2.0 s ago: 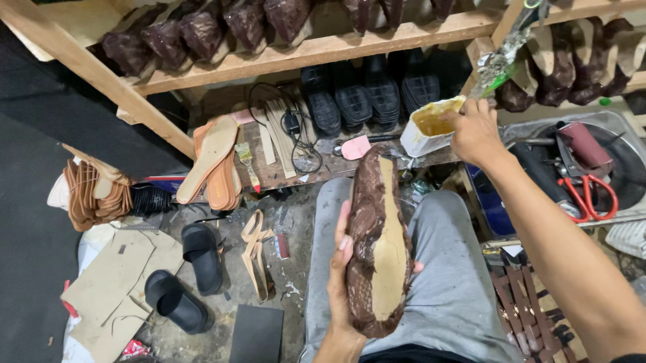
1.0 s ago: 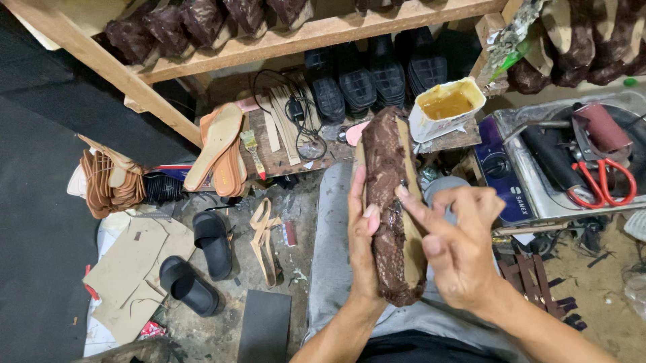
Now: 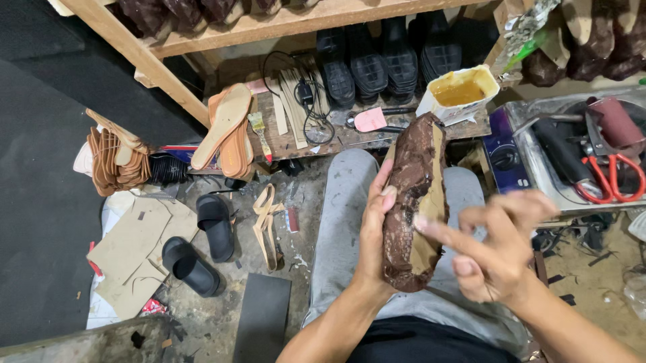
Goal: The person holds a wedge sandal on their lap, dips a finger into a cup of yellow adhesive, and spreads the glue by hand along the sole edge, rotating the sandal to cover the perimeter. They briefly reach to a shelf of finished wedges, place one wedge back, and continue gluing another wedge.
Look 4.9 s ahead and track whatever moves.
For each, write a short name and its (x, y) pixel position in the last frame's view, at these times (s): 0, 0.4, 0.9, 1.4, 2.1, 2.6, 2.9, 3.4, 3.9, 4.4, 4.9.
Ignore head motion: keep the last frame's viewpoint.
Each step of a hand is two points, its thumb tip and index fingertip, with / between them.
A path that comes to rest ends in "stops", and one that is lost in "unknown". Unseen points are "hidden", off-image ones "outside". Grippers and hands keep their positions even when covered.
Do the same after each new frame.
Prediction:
brown wedge sandal with tan sole: (415, 202) (419, 202) (421, 202) (417, 203) (411, 198) (412, 194) (412, 194) (437, 213) (387, 192) (390, 192) (406, 187)
left hand: (388, 195)/(393, 161) (394, 192)/(401, 159) (398, 189)/(405, 154) (394, 198)/(397, 160) (394, 214)/(388, 155) (392, 221)/(386, 160) (391, 230)/(385, 161) (338, 235)/(404, 168) (405, 236)/(354, 172) (424, 223)/(362, 187) (430, 220)/(388, 191)
right hand: (449, 255)/(418, 221) (449, 267)/(421, 231) (446, 273)/(420, 239) (451, 257)/(422, 228) (456, 231)/(431, 204) (455, 228)/(433, 201) (448, 238)/(428, 209) (558, 138)/(512, 113) (495, 116)/(467, 108) (455, 95)/(477, 102) (470, 248)/(418, 199)

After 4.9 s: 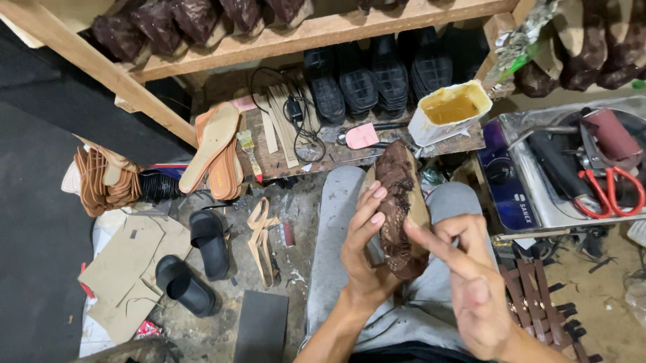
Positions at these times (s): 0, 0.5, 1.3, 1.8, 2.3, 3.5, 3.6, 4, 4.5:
brown wedge sandal with tan sole: (400, 210) (405, 220) (408, 225) (410, 223) (418, 239) (425, 256) (426, 258) (425, 259) (429, 265)
left hand: (426, 242)/(381, 217) (428, 251)/(387, 226) (435, 260)/(395, 225) (437, 254)/(396, 214) (440, 271)/(400, 218) (451, 296)/(414, 218) (451, 300)/(418, 220) (451, 305)/(422, 217) (452, 307)/(423, 223)
right hand: (469, 281)/(413, 223) (477, 285)/(424, 232) (471, 275)/(431, 234) (470, 270)/(424, 229) (449, 281)/(430, 241) (464, 274)/(431, 232) (460, 279)/(432, 236) (460, 285)/(438, 246) (472, 273)/(447, 237)

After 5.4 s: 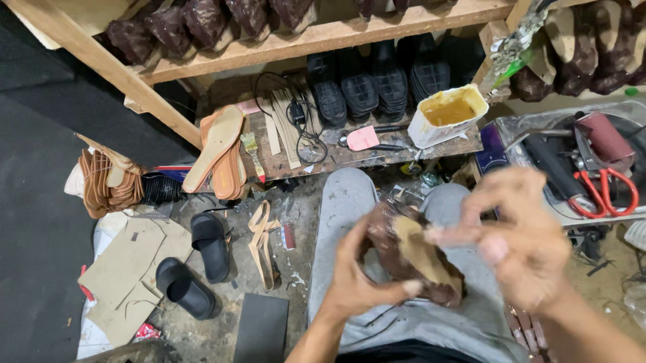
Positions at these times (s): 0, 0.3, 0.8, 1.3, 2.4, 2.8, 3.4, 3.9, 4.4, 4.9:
brown wedge sandal with tan sole: (414, 254) (372, 262) (377, 258) (403, 248) (406, 264) (409, 270) (412, 277) stops
left hand: (413, 287)/(396, 216) (327, 244)/(346, 230) (328, 243)/(363, 203) (402, 274)/(375, 207) (389, 277)/(390, 202) (390, 272)/(394, 202) (388, 266)/(393, 205) (384, 257)/(393, 207) (396, 266)/(394, 209) (401, 269)/(397, 210)
right hand: (484, 238)/(444, 222) (459, 109)/(456, 106) (452, 105)/(469, 112) (455, 262)/(418, 203) (431, 261)/(414, 214) (435, 257)/(415, 217) (434, 262)/(415, 217) (431, 269)/(419, 226) (448, 259)/(436, 224) (456, 259)/(433, 226)

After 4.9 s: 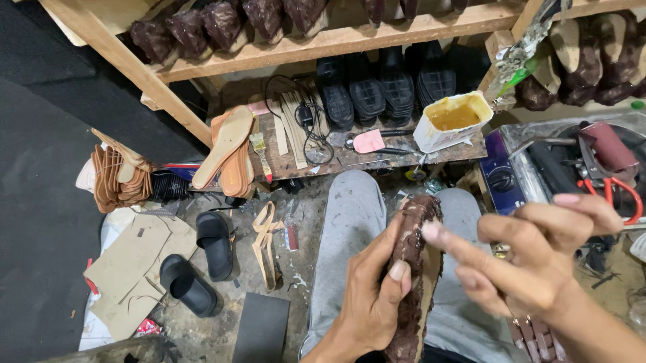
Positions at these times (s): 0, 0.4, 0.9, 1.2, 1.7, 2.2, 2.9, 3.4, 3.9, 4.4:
brown wedge sandal with tan sole: (415, 277) (417, 279) (418, 280) (416, 281) (416, 282) (417, 284) (408, 283) (408, 281) (405, 281) (392, 281)
left hand: (403, 266)/(400, 210) (398, 269)/(403, 210) (402, 270)/(404, 214) (406, 273)/(405, 213) (400, 274)/(404, 216) (390, 280)/(411, 217) (370, 262)/(405, 220) (381, 266)/(404, 218) (373, 259)/(401, 216) (342, 254)/(391, 233)
right hand: (457, 258)/(436, 226) (468, 247)/(446, 219) (467, 253)/(443, 222) (459, 273)/(437, 240) (457, 267)/(438, 240) (459, 257)/(441, 226) (441, 257)/(427, 224) (437, 265)/(423, 234) (447, 263)/(434, 228) (520, 293)/(483, 233)

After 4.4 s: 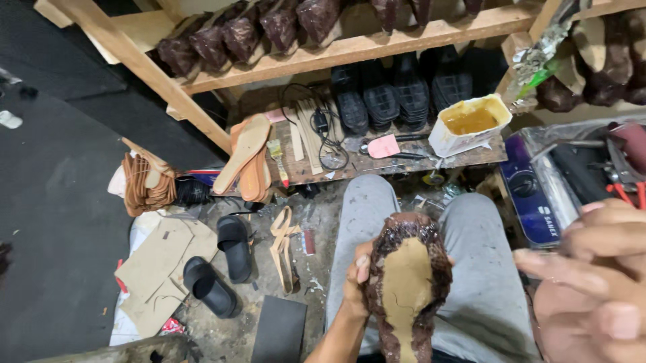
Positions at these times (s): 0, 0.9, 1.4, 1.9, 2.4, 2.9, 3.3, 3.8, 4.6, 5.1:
brown wedge sandal with tan sole: (408, 287) (413, 294) (412, 290) (411, 292) (391, 292) (384, 281) (390, 269) (393, 269) (414, 277) (418, 280)
left hand: (357, 259)/(407, 238) (375, 282)/(416, 240) (373, 277)/(419, 233) (370, 281)/(410, 247) (336, 251)/(390, 236) (340, 232)/(400, 219) (340, 245)/(384, 224) (380, 279)/(367, 227) (406, 323)/(395, 243) (403, 327)/(399, 248)
right hand: (540, 302)/(499, 239) (465, 286)/(451, 255) (441, 299)/(422, 260) (458, 284)/(438, 249) (541, 291)/(536, 266) (565, 273)/(533, 233) (488, 144)/(503, 102) (470, 126)/(493, 133) (500, 288)/(437, 216) (483, 274)/(438, 218)

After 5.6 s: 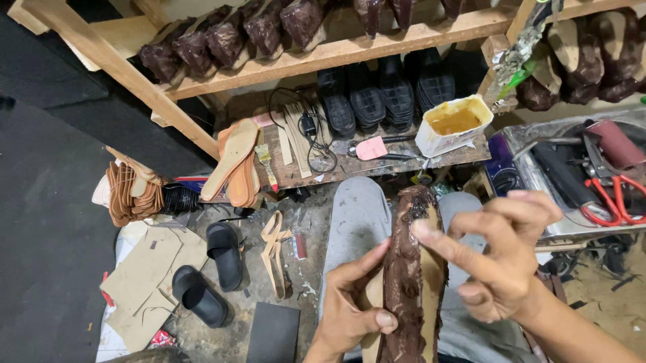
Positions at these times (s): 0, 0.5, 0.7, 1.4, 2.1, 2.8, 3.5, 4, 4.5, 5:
brown wedge sandal with tan sole: (411, 278) (411, 278) (411, 277) (410, 277) (413, 279) (389, 265) (404, 269) (406, 277) (409, 279) (409, 282)
left hand: (392, 319)/(388, 244) (393, 311)/(389, 240) (392, 307)/(388, 238) (400, 301)/(391, 233) (402, 305)/(395, 238) (356, 267)/(368, 226) (388, 286)/(384, 233) (386, 292)/(384, 234) (388, 280)/(387, 234) (383, 275)/(386, 230)
right hand: (468, 295)/(430, 234) (466, 286)/(432, 230) (463, 290)/(425, 244) (465, 294)/(427, 259) (462, 246)/(429, 214) (457, 126)/(469, 120) (461, 284)/(415, 213) (480, 288)/(425, 232) (470, 307)/(419, 252) (467, 315)/(419, 265)

